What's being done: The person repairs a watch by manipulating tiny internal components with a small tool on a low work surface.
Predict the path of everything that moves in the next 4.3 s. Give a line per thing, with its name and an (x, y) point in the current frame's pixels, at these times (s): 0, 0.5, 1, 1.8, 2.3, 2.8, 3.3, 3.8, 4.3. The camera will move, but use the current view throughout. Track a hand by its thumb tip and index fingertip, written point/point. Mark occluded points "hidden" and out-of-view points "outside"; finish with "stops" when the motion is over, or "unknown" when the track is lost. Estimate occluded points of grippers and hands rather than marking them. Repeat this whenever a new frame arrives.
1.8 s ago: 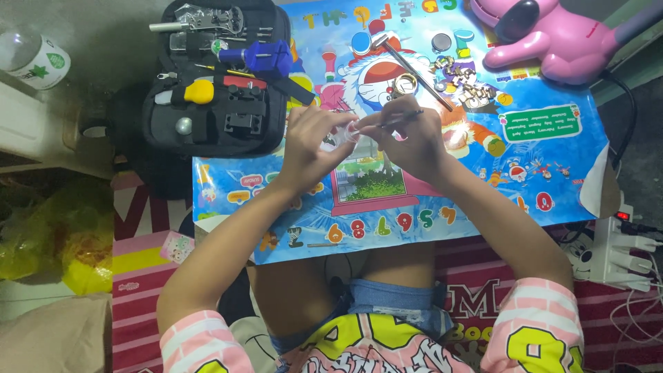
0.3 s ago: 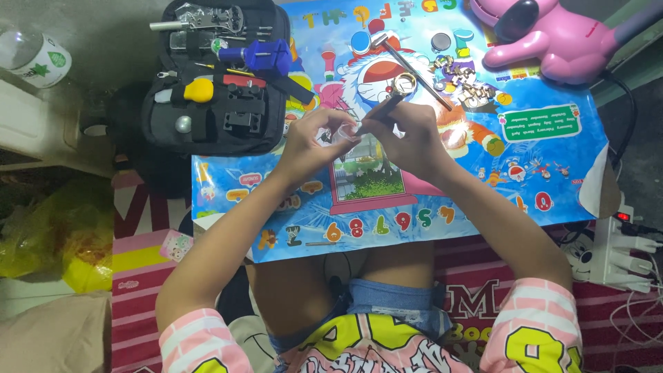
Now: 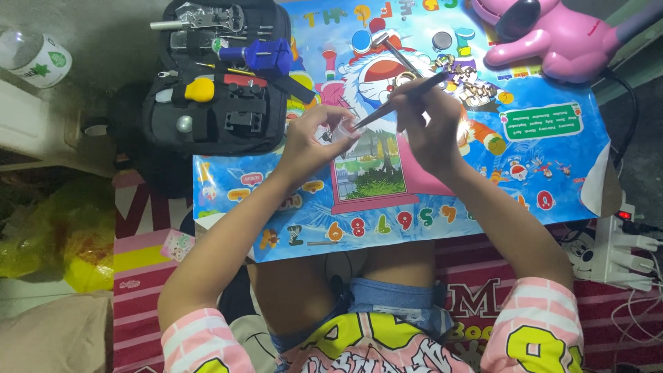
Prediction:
black tweezers: (402, 98) (389, 111) (380, 101) (376, 102) (371, 107) (395, 101) (397, 113) (369, 118) (416, 104)
small clear plastic container: (341, 130) (336, 112) (333, 112) (333, 114) (334, 115) (338, 115) (343, 128) stops
left hand: (358, 138)/(352, 117) (352, 126)/(341, 98) (349, 123)/(336, 95) (349, 123)/(337, 97) (350, 122)/(337, 97) (350, 127)/(340, 101) (360, 137)/(357, 109) (362, 137)/(363, 115) (356, 133)/(356, 109)
right hand: (397, 94)/(391, 102) (381, 103)/(385, 110) (370, 104)/(379, 115) (368, 112)/(378, 125) (368, 110)/(378, 129) (387, 97)/(402, 129) (376, 107)/(386, 129) (361, 120)/(374, 132) (385, 104)/(403, 129)

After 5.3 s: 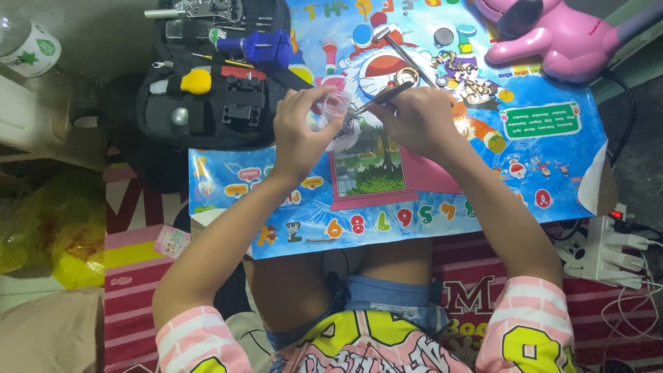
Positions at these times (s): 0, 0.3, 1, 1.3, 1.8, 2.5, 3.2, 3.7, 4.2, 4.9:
black tweezers: (383, 98) (384, 98) (404, 88) (420, 88) (390, 109) (385, 147) (374, 145) (427, 118) (397, 120) (397, 139)
small clear plastic container: (334, 105) (335, 105) (334, 105) (342, 108) (349, 125) (332, 103) (334, 104) (337, 106) (349, 126) (342, 111)
left hand: (342, 112)/(335, 87) (342, 113)/(335, 87) (343, 112)/(336, 87) (349, 115)/(342, 89) (368, 128)/(363, 103) (342, 108)/(331, 85) (344, 109)/(332, 85) (347, 114)/(339, 90) (365, 131)/(364, 105) (346, 118)/(345, 92)
right hand: (376, 101)/(384, 111) (374, 100)/(383, 116) (386, 87)/(392, 107) (397, 87)/(395, 107) (371, 112)/(376, 127) (368, 143)/(385, 154) (362, 144)/(371, 153) (406, 111)/(423, 130) (379, 111)/(392, 132) (386, 136)/(402, 145)

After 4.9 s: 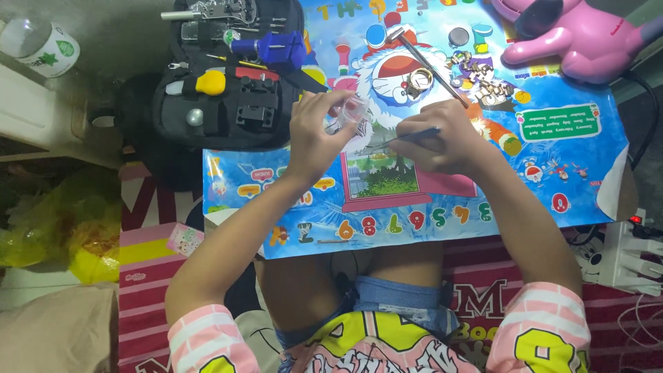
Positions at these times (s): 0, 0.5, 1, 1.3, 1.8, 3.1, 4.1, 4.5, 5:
black tweezers: (406, 139) (403, 138) (407, 128) (403, 124) (396, 118) (411, 114) (425, 132) (406, 111) (391, 110)
small clear plastic container: (351, 111) (356, 113) (356, 112) (355, 113) (355, 114) (354, 123) (351, 106) (345, 101) (341, 102)
left hand: (355, 118)/(354, 92) (364, 124)/(360, 94) (363, 123)/(360, 92) (363, 122)/(359, 92) (363, 120)/(359, 93) (368, 130)/(368, 103) (357, 111)/(354, 88) (355, 107)/(338, 72) (351, 110)/(332, 76)
right hand: (395, 136)/(411, 145) (394, 136)/(406, 143) (390, 129)/(408, 141) (390, 120)/(409, 135) (383, 116)/(404, 138) (387, 107)/(403, 130) (403, 118)/(427, 139) (388, 105)/(412, 123) (381, 104)/(395, 121)

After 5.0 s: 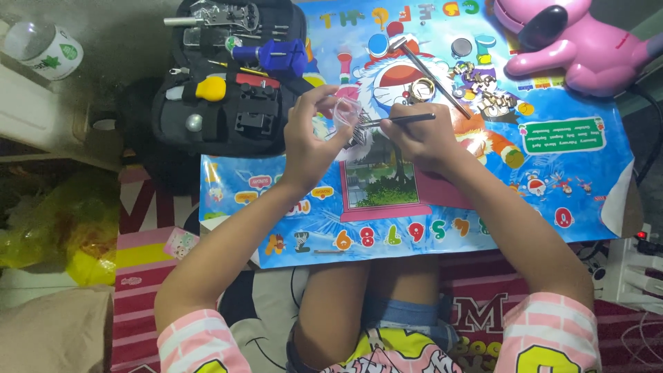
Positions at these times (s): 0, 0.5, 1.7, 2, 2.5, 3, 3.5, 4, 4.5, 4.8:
black tweezers: (396, 120) (403, 122) (406, 124) (433, 118) (409, 132) (399, 136) (406, 130) (389, 129) stops
small clear plastic container: (345, 112) (344, 107) (347, 108) (355, 118) (357, 133) (360, 135) (340, 107) (333, 106) (337, 108) (339, 108)
left hand: (354, 120)/(336, 86) (353, 114)/(335, 86) (354, 116)/(339, 91) (358, 127)/(351, 97) (367, 135)/(367, 106) (374, 136)/(375, 113) (344, 115)/(334, 90) (344, 115)/(328, 90) (346, 116)/(331, 92) (346, 117)/(333, 93)
right hand: (385, 114)/(399, 132) (388, 115)/(401, 137) (395, 109)/(406, 137) (421, 103)/(418, 137) (387, 120)/(401, 146) (378, 127)/(397, 148) (390, 122)/(413, 144) (379, 124)/(396, 140) (377, 124)/(393, 139) (379, 119)/(388, 139)

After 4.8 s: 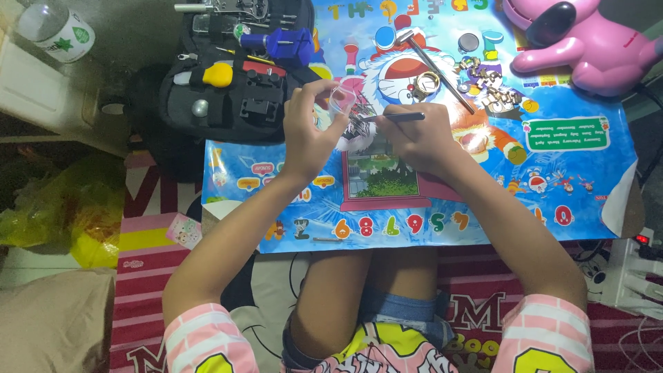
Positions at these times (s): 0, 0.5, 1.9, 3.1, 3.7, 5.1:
black tweezers: (392, 118) (402, 109) (396, 126) (329, 131) (328, 136) (411, 111)
small clear plastic container: (343, 99) (339, 99) (354, 131) (283, 74) (292, 83) (331, 107)
left hand: (349, 109)/(337, 84) (349, 108)/(335, 83) (371, 131)/(370, 112) (293, 85)/(274, 59) (299, 91)/(284, 66) (333, 105)/(326, 85)
right hand: (383, 112)/(391, 133) (390, 105)/(392, 137) (373, 117)/(387, 146) (316, 124)/(331, 134) (313, 131)/(328, 142) (392, 100)/(397, 142)

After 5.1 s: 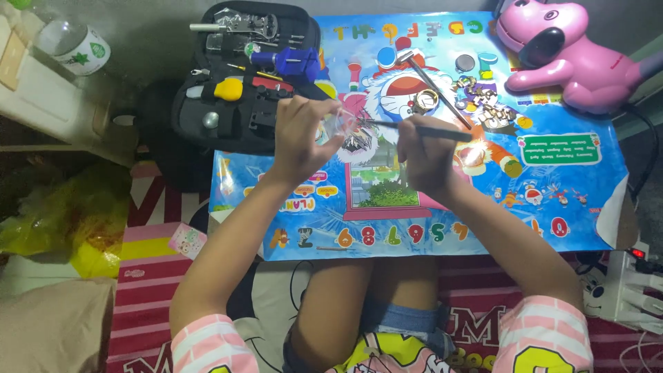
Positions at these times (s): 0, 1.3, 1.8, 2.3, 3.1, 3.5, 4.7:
black tweezers: (420, 128) outside hidden hidden hidden outside outside
left hand: (344, 122)/(340, 104) (353, 132)/(356, 117) (346, 129)/(343, 108) (349, 130)/(342, 110) (350, 135)/(344, 114) (347, 128)/(343, 108) (346, 136)/(343, 115)
right hand: (402, 118)/(406, 157) outside outside outside outside outside outside

